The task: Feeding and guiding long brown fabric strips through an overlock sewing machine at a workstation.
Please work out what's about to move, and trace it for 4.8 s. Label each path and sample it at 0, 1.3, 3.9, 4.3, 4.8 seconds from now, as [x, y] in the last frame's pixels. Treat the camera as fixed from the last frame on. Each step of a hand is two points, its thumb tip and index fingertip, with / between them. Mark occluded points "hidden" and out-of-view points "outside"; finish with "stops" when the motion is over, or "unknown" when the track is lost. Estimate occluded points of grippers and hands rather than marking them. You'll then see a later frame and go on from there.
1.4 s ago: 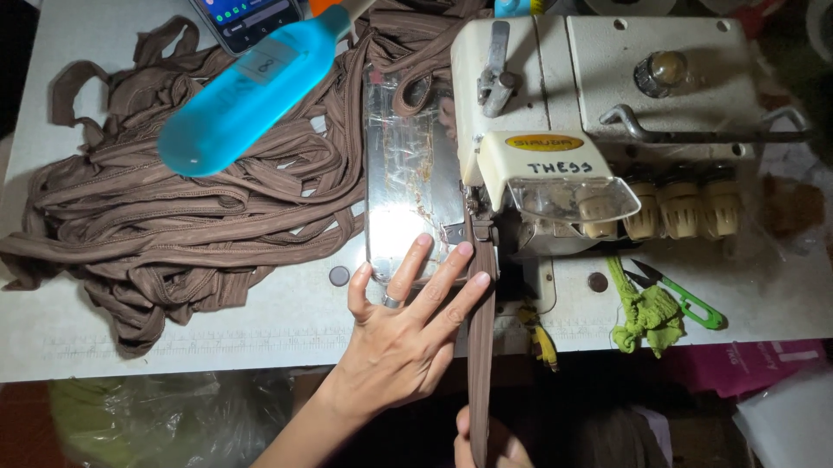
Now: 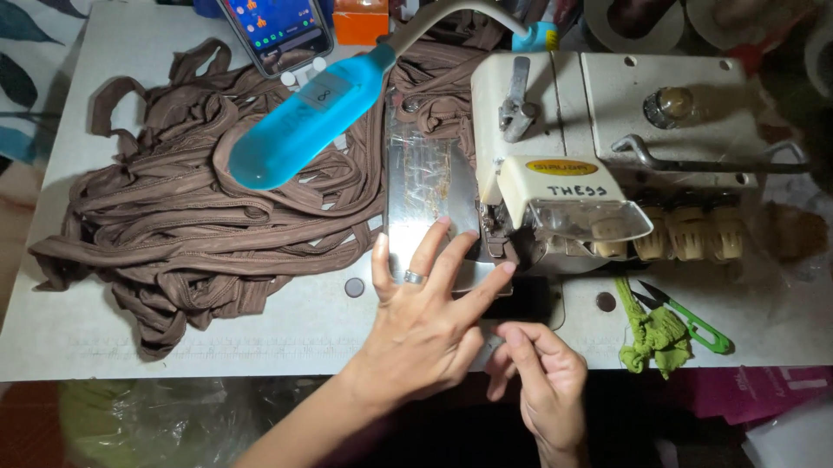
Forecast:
brown ribbed fabric strip: hidden hidden [321, 434] [512, 437] [488, 332]
left hand: [473, 326]/[508, 268] [376, 390]/[400, 373] [167, 393]/[165, 392] [493, 416]/[553, 418] [487, 244]/[482, 239]
right hand: [514, 333]/[496, 333] outside [476, 462]/[471, 444] [508, 448]/[496, 377] [500, 405]/[485, 380]

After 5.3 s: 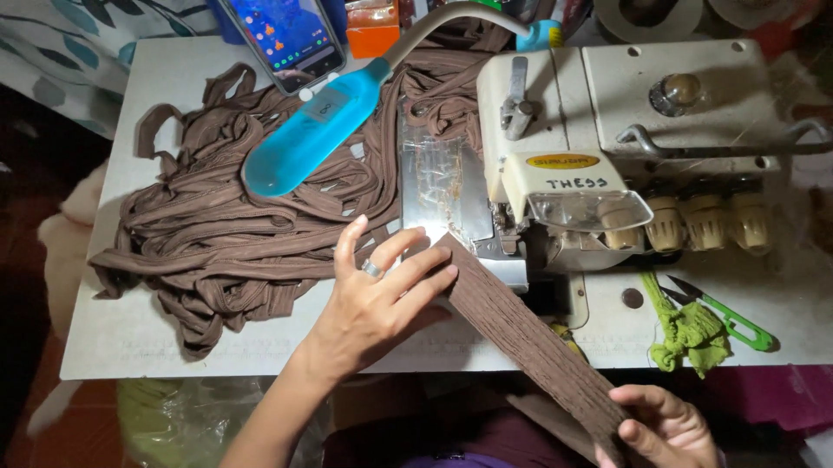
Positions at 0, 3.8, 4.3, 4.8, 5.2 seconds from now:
brown ribbed fabric strip: [536, 348] [507, 372] [503, 373] [504, 357] [509, 337]
left hand: [435, 274]/[449, 271] [470, 346]/[509, 293] [465, 342]/[501, 290] [464, 344]/[501, 293] [458, 343]/[507, 291]

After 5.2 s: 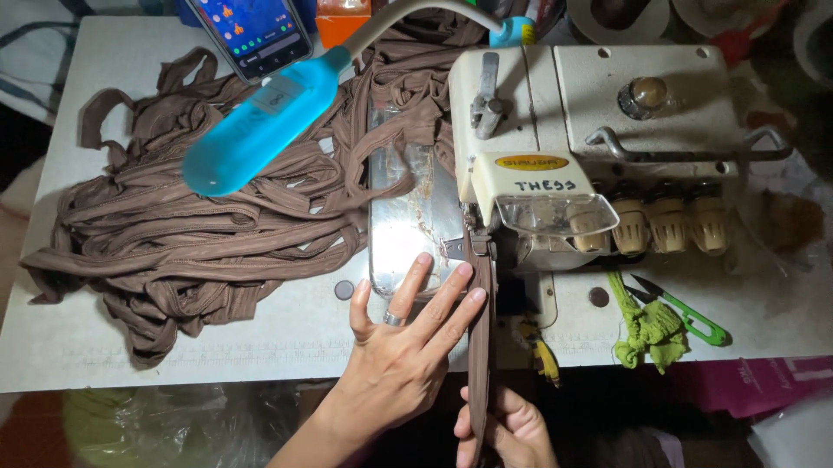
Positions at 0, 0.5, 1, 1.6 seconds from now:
brown ribbed fabric strip: [482, 335] [483, 311] [483, 275] [480, 246]
left hand: [430, 343]/[479, 289] [451, 338]/[488, 290] [443, 334]/[483, 288] [485, 330]/[503, 259]
right hand: [472, 414]/[461, 394] [484, 359]/[466, 357] [478, 319]/[473, 345] [515, 350]/[497, 353]

